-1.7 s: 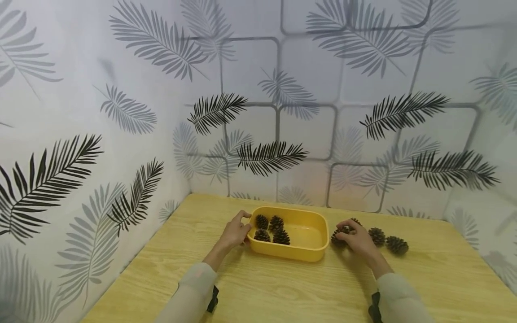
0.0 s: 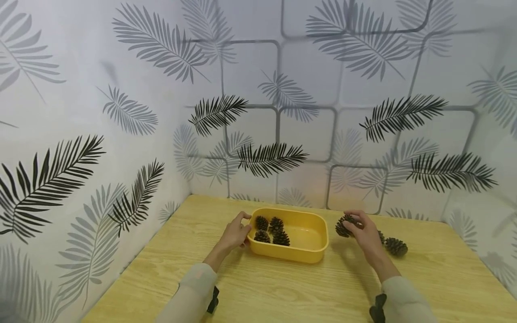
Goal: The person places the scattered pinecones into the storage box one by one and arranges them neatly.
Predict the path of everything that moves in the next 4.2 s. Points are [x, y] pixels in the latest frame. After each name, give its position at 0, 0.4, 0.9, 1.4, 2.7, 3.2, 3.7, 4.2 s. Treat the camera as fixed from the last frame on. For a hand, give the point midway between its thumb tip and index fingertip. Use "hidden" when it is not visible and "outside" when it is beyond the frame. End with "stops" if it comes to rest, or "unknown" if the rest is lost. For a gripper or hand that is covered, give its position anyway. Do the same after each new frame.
dark brown pinecone: [345, 227] [339, 221] [331, 215] [322, 214] [304, 218] [300, 218] [298, 221] [297, 225]
right hand: [339, 211] [335, 206] [327, 202] [319, 202] [300, 207] [296, 208] [292, 212] [291, 216]

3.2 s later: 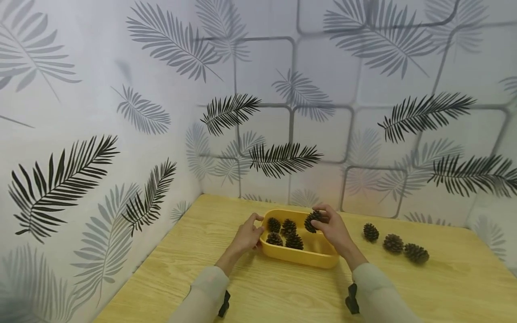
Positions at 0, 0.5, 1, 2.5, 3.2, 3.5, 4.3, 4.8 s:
right hand: [309, 211] [305, 214] [305, 218] [310, 216] [315, 209] [322, 206] [383, 212] [411, 219]

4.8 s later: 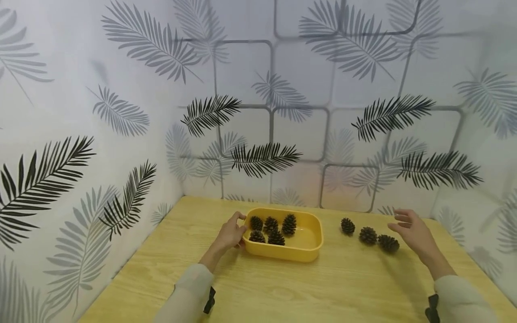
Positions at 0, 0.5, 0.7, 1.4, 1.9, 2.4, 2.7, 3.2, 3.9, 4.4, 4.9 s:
dark brown pinecone: [389, 243] [389, 243] [389, 243] [389, 243] [389, 243] [386, 241] [385, 242] [384, 244] [378, 242] [372, 233] [364, 226]
right hand: [382, 212] [392, 218] [393, 221] [383, 227] [374, 230] [373, 234] [373, 236] [371, 237] [363, 233] [357, 227] [350, 219]

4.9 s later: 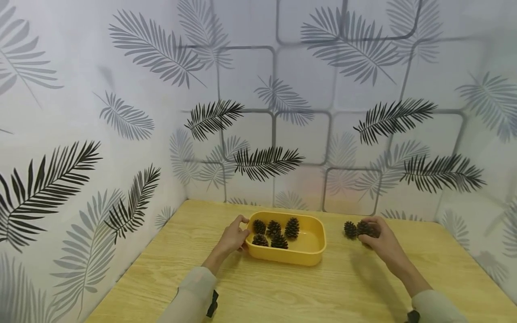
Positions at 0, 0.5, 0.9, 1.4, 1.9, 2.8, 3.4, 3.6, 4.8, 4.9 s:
dark brown pinecone: [368, 229] [357, 223] [347, 220] [338, 216] [325, 218] [310, 222] [302, 226] [302, 226] [295, 234] [296, 235]
right hand: [353, 222] [344, 216] [336, 213] [327, 210] [315, 212] [302, 215] [295, 218] [293, 219] [288, 228] [289, 228]

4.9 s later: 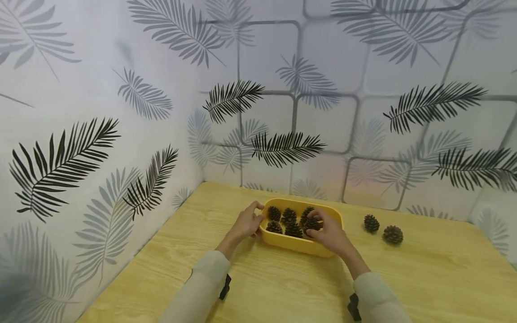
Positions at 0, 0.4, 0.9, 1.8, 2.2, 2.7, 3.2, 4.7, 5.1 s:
right hand: [305, 219] [305, 222] [303, 224] [303, 222] [304, 220] [306, 214] [315, 208] [383, 200] [397, 202]

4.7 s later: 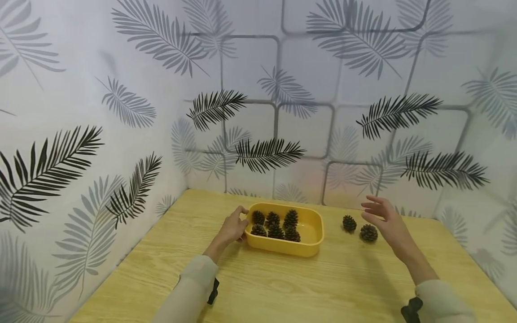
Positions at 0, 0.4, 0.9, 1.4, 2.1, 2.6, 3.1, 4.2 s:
right hand: [358, 200] [370, 202] [379, 205] [379, 207] [367, 212] [359, 219] [354, 223] [357, 220]

